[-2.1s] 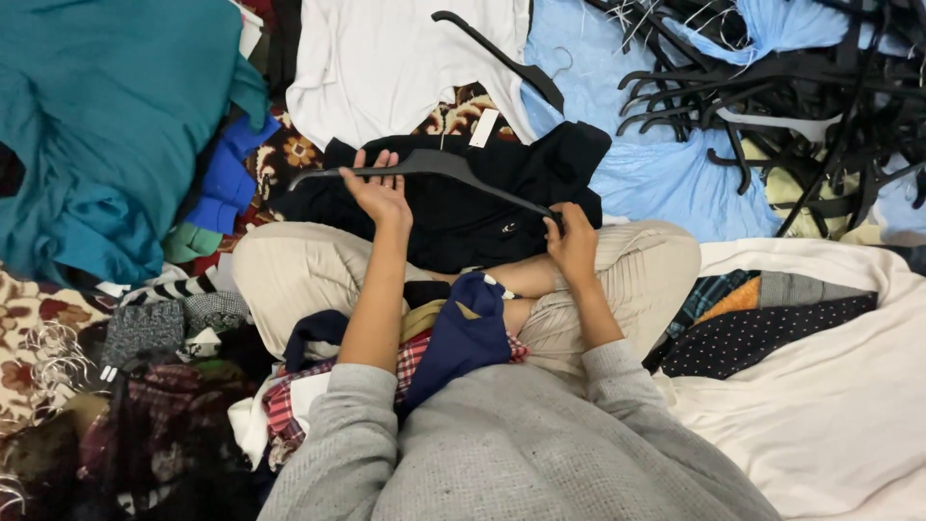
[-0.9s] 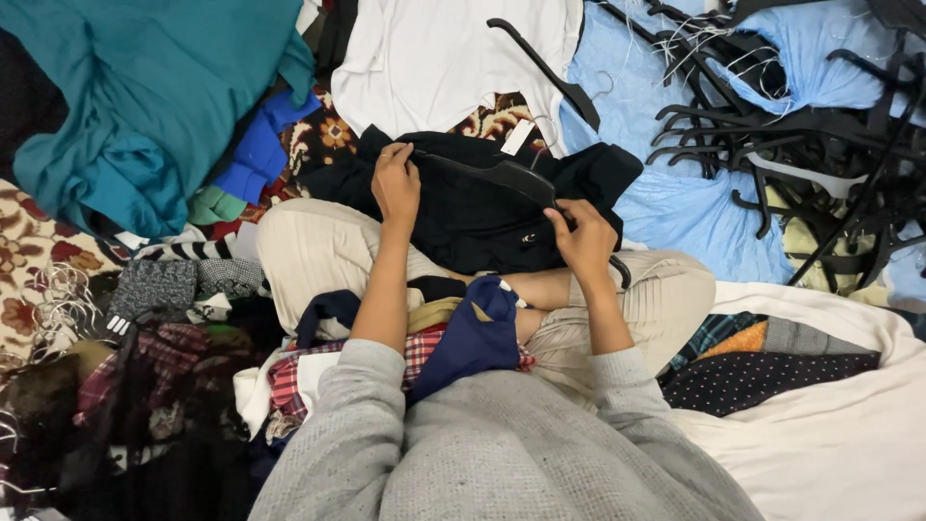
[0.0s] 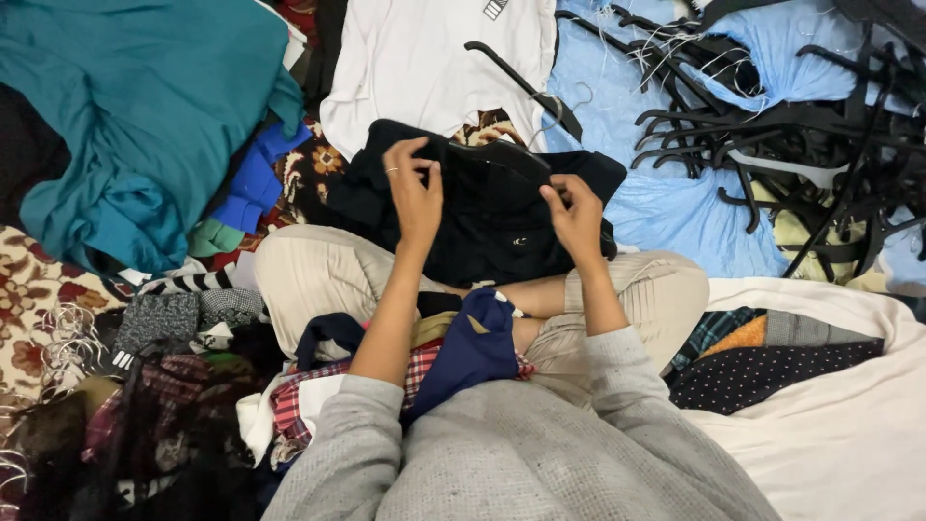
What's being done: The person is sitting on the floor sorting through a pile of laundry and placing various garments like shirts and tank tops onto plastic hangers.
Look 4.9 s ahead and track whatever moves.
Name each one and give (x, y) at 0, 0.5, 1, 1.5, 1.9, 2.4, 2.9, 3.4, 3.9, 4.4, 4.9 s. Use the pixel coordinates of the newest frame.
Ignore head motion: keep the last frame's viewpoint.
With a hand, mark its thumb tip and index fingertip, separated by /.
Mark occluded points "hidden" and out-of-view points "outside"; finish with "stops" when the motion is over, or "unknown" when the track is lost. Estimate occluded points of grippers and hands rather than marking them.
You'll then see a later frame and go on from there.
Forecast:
black plastic hanger: (518, 159) (535, 160) (524, 162) (503, 169) (477, 161) (438, 140) (415, 149) (444, 144) (449, 142) (469, 116) (432, 96)
black t-shirt with small logo: (477, 220) (466, 208) (460, 216) (460, 217) (461, 220) (458, 213) (458, 216) (466, 213) (472, 214) (484, 211) (489, 198)
left hand: (436, 166)/(423, 140) (358, 155)/(361, 159) (399, 141)/(390, 123) (411, 138)/(412, 140) (442, 150)/(440, 150) (422, 150)/(408, 147) (399, 159)/(382, 155) (423, 160)/(406, 155) (413, 161)/(397, 148) (414, 141)/(405, 134) (379, 129)/(376, 113)
right hand: (541, 188)/(545, 182) (562, 194)/(561, 192) (553, 193)/(553, 190) (532, 194)/(538, 183) (498, 182)/(502, 175) (520, 168)/(526, 172) (527, 184)/(531, 166) (523, 194)/(524, 158) (538, 158)/(550, 152) (592, 134)/(600, 113) (661, 103)/(653, 118)

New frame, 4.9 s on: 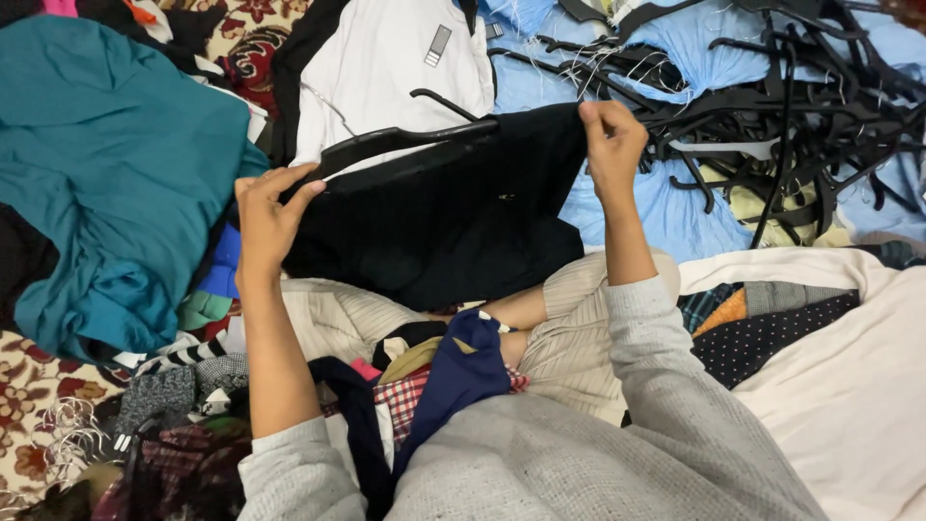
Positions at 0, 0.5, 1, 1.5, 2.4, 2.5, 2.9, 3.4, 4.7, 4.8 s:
black plastic hanger: (368, 145) (364, 152) (375, 156) (414, 162) (393, 185) (387, 172) (392, 78) outside outside outside
black t-shirt with small logo: (434, 224) (435, 228) (430, 235) (436, 243) (434, 248) (429, 242) (355, 127) (357, 97) stops
black plastic hanger: (485, 120) (485, 120) (485, 120) (485, 120) (485, 120) (485, 120) hidden hidden (525, 165) (529, 172)
left hand: (325, 184)/(320, 170) (319, 194)/(315, 176) (327, 196)/(324, 179) (367, 194)/(368, 181) (350, 209)/(346, 199) (343, 198)/(338, 186) (382, 213)/(307, 208) (257, 213)/(275, 200) (396, 217)/(390, 190) (396, 218)/(390, 191)
right hand: (577, 108)/(575, 122) (608, 94)/(592, 103) (532, 129)/(529, 129) (467, 165)/(470, 157) (503, 200)/(495, 181) (497, 191)/(491, 181) (479, 100)/(471, 89) (475, 6)/(466, 0) (509, 167)/(519, 166) (511, 175)/(522, 170)

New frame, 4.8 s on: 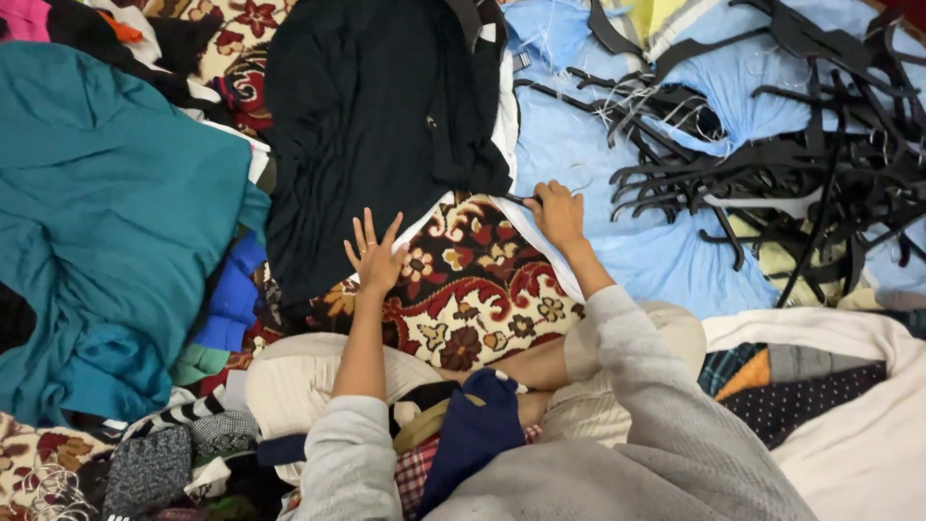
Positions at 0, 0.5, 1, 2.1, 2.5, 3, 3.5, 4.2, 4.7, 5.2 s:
black plastic hanger: (547, 203) (627, 182) (542, 210) (591, 166) (583, 244) (643, 256) (633, 243) stops
teal long-sleeved shirt: (116, 224) (116, 224) (116, 224) (116, 224) (116, 224) (116, 224) (116, 224) (116, 224) (123, 248) (246, 399)
left hand: (406, 244)/(399, 216) (403, 253)/(385, 226) (408, 272)/(387, 246) (404, 271)/(381, 243) (399, 269)/(378, 245) (363, 258)/(353, 248) (141, 316)/(74, 348) (78, 348)/(104, 343) (148, 329)/(149, 330) (202, 388)/(207, 381)
right hand: (527, 201)/(538, 196) (602, 179)/(606, 178) (513, 205)/(530, 195) (580, 164)/(558, 148) (560, 246)/(558, 234) (597, 247)/(599, 232) (497, 265)/(492, 255) (497, 268)/(489, 257) (475, 264)/(469, 256) (347, 309)/(334, 318)

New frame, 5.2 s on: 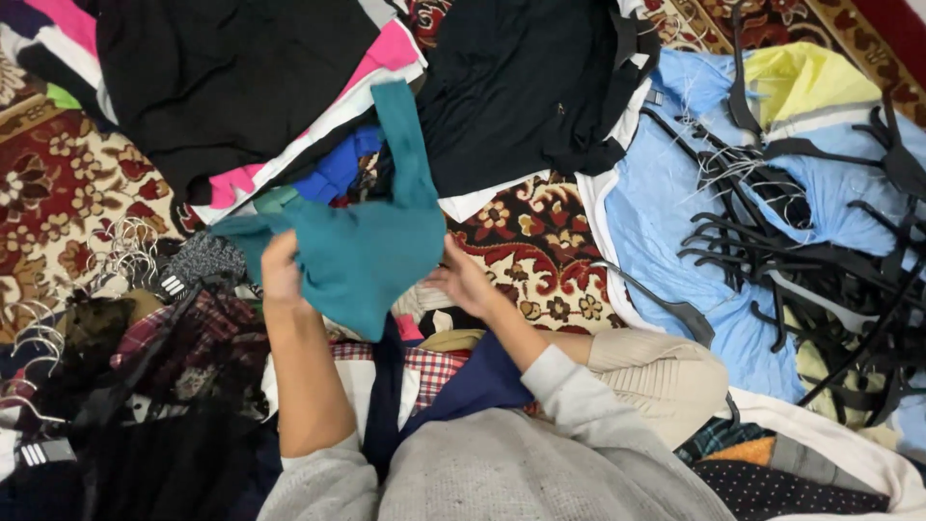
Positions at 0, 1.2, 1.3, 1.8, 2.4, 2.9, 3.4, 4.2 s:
teal long-sleeved shirt: (354, 253) (592, 253) (596, 221) (539, 211) (529, 239) (505, 290) (517, 264) (516, 257)
left hand: (320, 228)/(325, 226) (497, 168)/(465, 199) (487, 125)/(456, 161) (434, 176)/(405, 188) (414, 210)/(412, 215) (355, 295)/(341, 263) (490, 269)/(493, 235) (482, 271)/(486, 234)
right hand: (450, 234)/(428, 240) (758, 277)/(775, 260) (775, 247)/(798, 231) (673, 256)/(699, 236) (631, 314)/(634, 296) (631, 399)/(627, 385) (548, 311)/(561, 271) (692, 311)/(709, 311)

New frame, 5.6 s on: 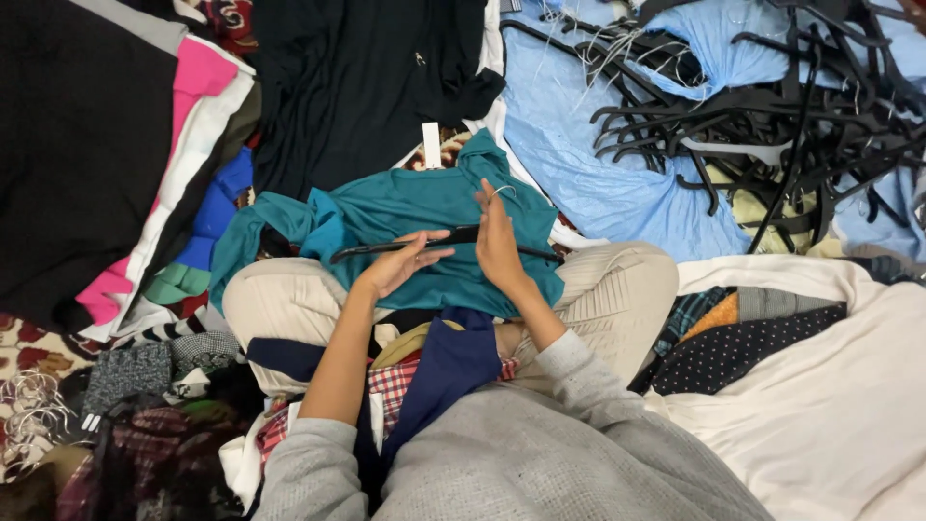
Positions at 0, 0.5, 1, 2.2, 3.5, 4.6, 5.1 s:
black plastic hanger: (466, 234) (468, 239) (452, 226) (489, 196) (451, 242) (384, 208) (436, 206)
teal long-sleeved shirt: (420, 232) (420, 232) (420, 232) (434, 241) (445, 266) (426, 256) (434, 252)
left hand: (426, 233)/(447, 233) (431, 237)/(448, 235) (415, 224)/(423, 207) (353, 195)/(357, 177) (420, 237)/(402, 215) (348, 218)/(328, 219) (402, 211)/(379, 203)
right hand: (487, 216)/(485, 180) (498, 202)/(497, 199) (485, 230)/(484, 211) (511, 210)/(515, 203) (460, 230)/(445, 231) (496, 232)/(491, 208) (469, 226)/(471, 203)

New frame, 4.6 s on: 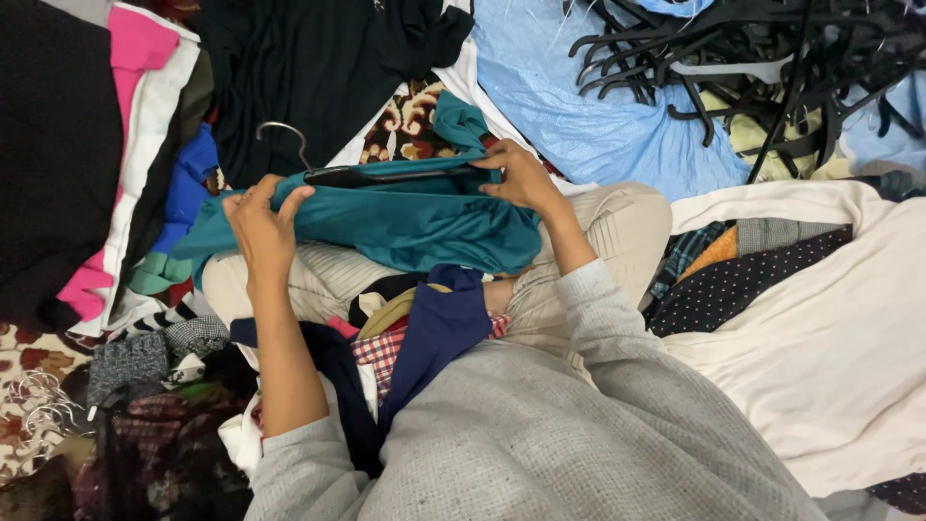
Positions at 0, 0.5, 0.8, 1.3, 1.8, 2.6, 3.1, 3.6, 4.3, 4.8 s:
black plastic hanger: (333, 177) (390, 163) (418, 164) (434, 138) (397, 142) (339, 132) (364, 105) outside outside outside
teal long-sleeved shirt: (405, 224) (411, 219) (422, 223) (420, 213) (415, 208) (415, 191) (398, 194) (390, 108) (325, 48) outside
left hand: (315, 192)/(294, 195) (370, 178)/(345, 172) (387, 186)/(369, 167) (360, 173)/(339, 157) (337, 163)/(326, 156) (297, 159)/(292, 149) (314, 134)/(287, 102) (401, 222)/(364, 204) (133, 128)/(124, 114) (270, 60)/(216, 32)
right hand: (478, 191)/(470, 166) (446, 187)/(446, 162) (439, 174)/(449, 165) (465, 151)/(476, 142) (513, 125)/(515, 135) (523, 118)/(527, 95) (500, 124)/(498, 112) (538, 59)/(535, 56) outside outside

